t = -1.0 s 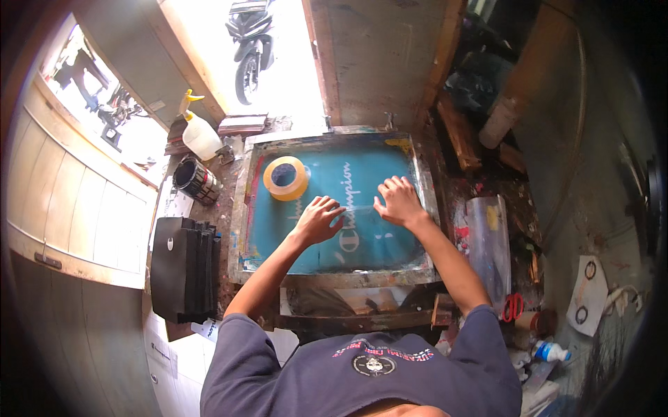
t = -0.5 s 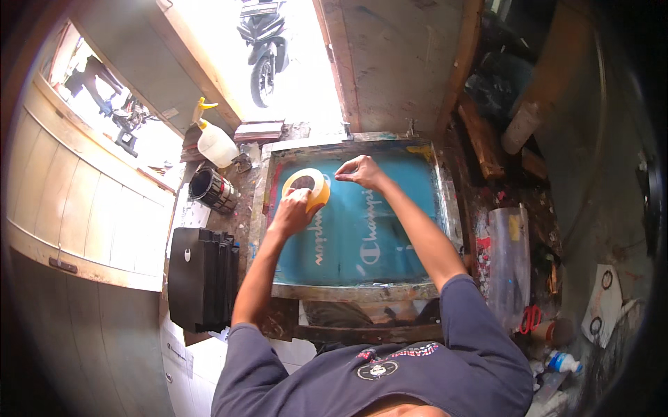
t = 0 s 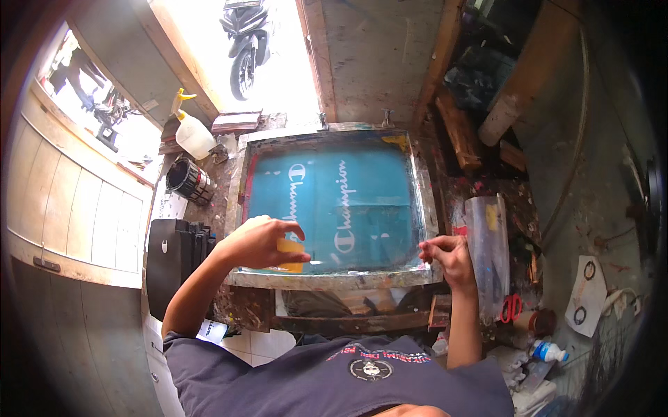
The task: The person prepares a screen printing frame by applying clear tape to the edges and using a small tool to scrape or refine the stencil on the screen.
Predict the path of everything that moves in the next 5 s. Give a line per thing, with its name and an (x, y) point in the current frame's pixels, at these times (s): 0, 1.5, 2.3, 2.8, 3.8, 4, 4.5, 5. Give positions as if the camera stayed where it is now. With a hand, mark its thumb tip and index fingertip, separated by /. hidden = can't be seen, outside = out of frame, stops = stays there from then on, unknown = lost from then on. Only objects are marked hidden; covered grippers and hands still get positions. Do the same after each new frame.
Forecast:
roll of yellowish clear tape: (282, 253) (264, 163) (277, 177) stops
strip of clear tape: hidden hidden (373, 193) (369, 191) (367, 196) (367, 200) (369, 205) (369, 206)
left hand: (312, 257)/(300, 241) (289, 163)/(289, 156) (353, 209)/(348, 207) (342, 189)/(339, 187) (346, 199)/(338, 189) (347, 209)/(339, 193) (345, 202)/(337, 201) (343, 203)/(336, 205)
right hand: (425, 243)/(421, 244) (428, 222)/(426, 213) (396, 177)/(395, 174) (394, 191)/(393, 181) (384, 195)/(389, 183) (387, 199)/(396, 188) (395, 198)/(401, 200) (395, 204)/(400, 206)

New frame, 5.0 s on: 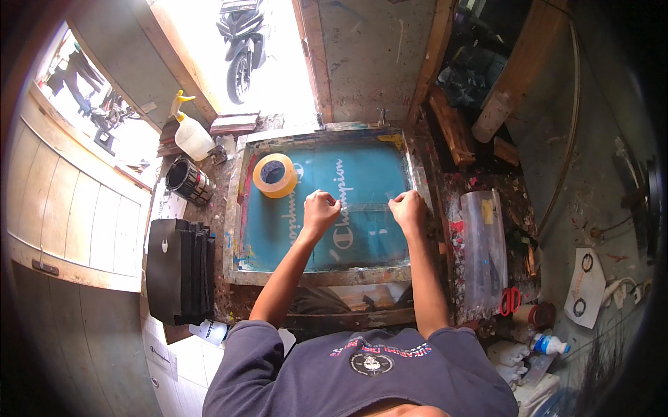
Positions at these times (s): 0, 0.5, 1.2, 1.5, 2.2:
left hand: (339, 201)/(333, 203) (330, 203)/(321, 203) (349, 209)/(350, 200) (342, 206)/(345, 203) (334, 202)/(341, 198)
right hand: (391, 200)/(396, 202) (397, 200)/(404, 195) (365, 209)/(366, 200) (372, 204)/(372, 202) (392, 198)/(384, 194)

